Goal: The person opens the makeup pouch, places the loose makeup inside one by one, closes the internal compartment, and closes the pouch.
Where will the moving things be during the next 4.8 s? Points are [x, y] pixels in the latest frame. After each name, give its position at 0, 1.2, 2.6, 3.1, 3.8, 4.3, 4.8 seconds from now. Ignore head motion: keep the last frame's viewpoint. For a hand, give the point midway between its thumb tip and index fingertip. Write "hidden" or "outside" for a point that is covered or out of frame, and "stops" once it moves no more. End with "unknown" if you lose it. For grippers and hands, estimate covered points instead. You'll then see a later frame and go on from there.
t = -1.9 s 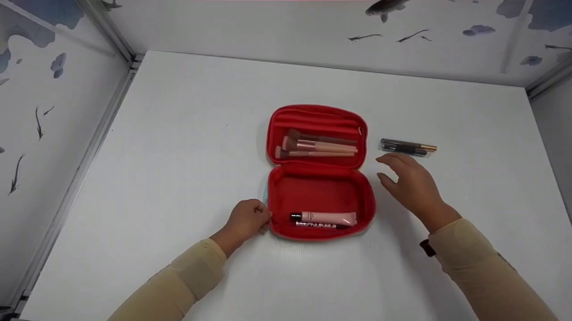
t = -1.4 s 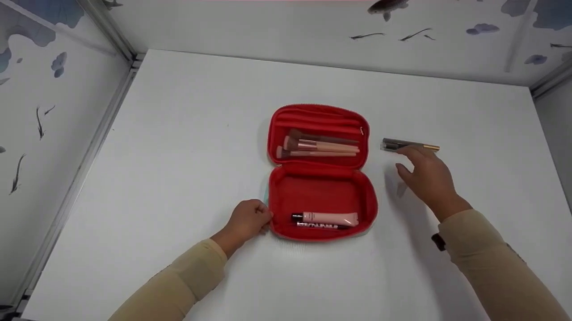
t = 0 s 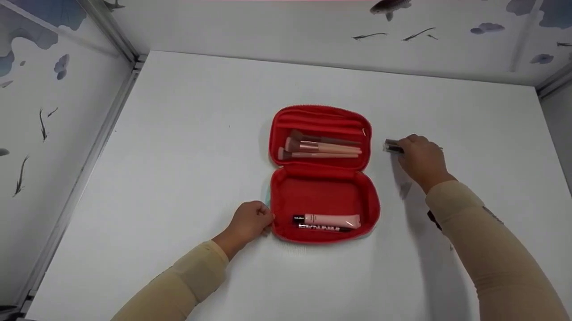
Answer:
black makeup pen with clear cap: [407, 151] [408, 153] [401, 166] [377, 180] [338, 196] [330, 204] [329, 208]
right hand: [403, 152] [399, 152] [392, 168] [366, 183] [329, 201] [322, 211] [320, 215]

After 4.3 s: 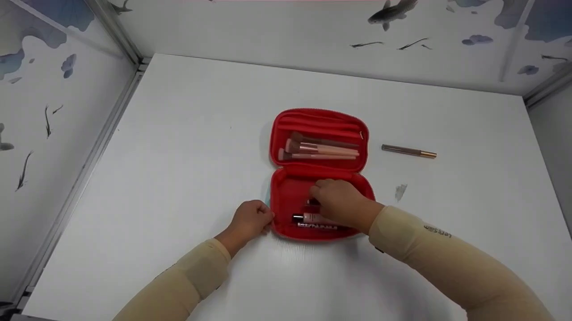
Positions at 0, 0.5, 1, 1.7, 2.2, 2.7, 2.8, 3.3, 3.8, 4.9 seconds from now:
right hand: [320, 210] [318, 215] [318, 215] [321, 215] [325, 207] [345, 190] [350, 188] [381, 168] [390, 157] [404, 150]

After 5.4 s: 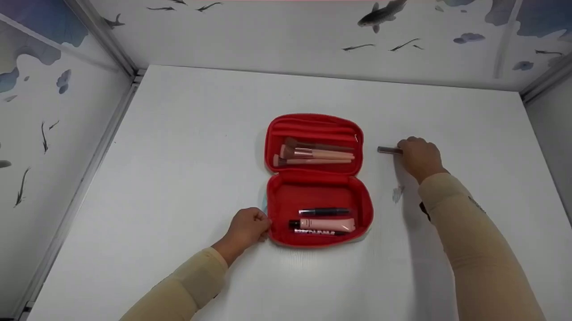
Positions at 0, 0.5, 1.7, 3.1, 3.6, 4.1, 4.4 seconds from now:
brown makeup pencil with gold end: [405, 152] [405, 158] [373, 182] [332, 204] [327, 203] stops
right hand: [404, 153] [405, 162] [374, 185] [333, 207] [328, 206] [326, 210] [324, 209]

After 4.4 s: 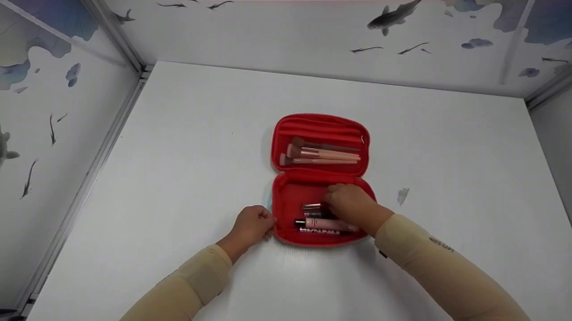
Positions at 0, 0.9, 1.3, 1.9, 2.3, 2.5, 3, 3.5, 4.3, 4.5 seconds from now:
brown makeup pencil with gold end: [331, 205] [329, 209] [343, 204] stops
left hand: [277, 222] [277, 222] [278, 221] [275, 197] [276, 178] [277, 166] [291, 146] [310, 136] [352, 141] [363, 142]
right hand: [329, 209] [332, 214] [333, 212] [349, 193] [362, 182] [368, 176] [372, 169] [368, 165] stops

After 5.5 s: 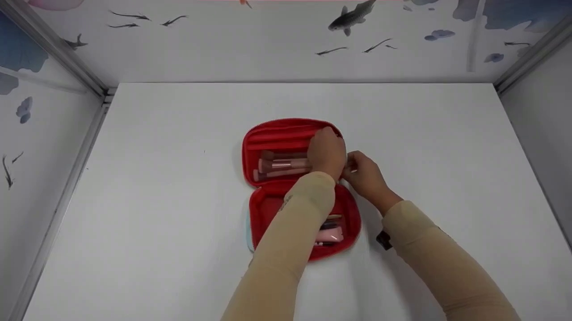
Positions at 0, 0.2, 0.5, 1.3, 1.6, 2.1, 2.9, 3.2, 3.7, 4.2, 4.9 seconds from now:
left hand: [341, 141] [341, 141] [341, 142] [334, 144] [325, 145] [313, 142] [294, 144] [294, 145] [291, 145] [273, 144] [253, 147]

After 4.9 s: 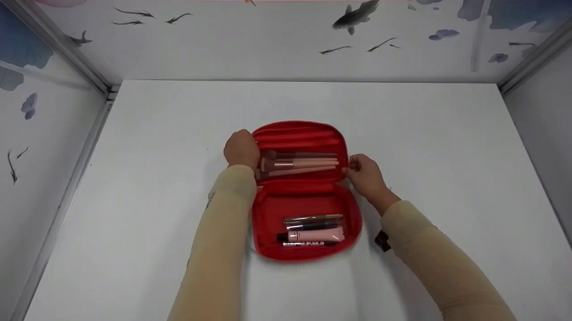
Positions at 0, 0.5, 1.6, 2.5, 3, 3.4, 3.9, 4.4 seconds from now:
red makeup pouch: [303, 191] [303, 191] [303, 192] [302, 191] [303, 191] [302, 191] [301, 185] [303, 173]
left hand: [256, 145] [254, 146] [258, 150] [248, 156] [255, 162] [256, 166] [254, 160] [255, 146]
right hand: [348, 167] [348, 168] [347, 169] [350, 162] [349, 164] [348, 165] [349, 160] [351, 152]

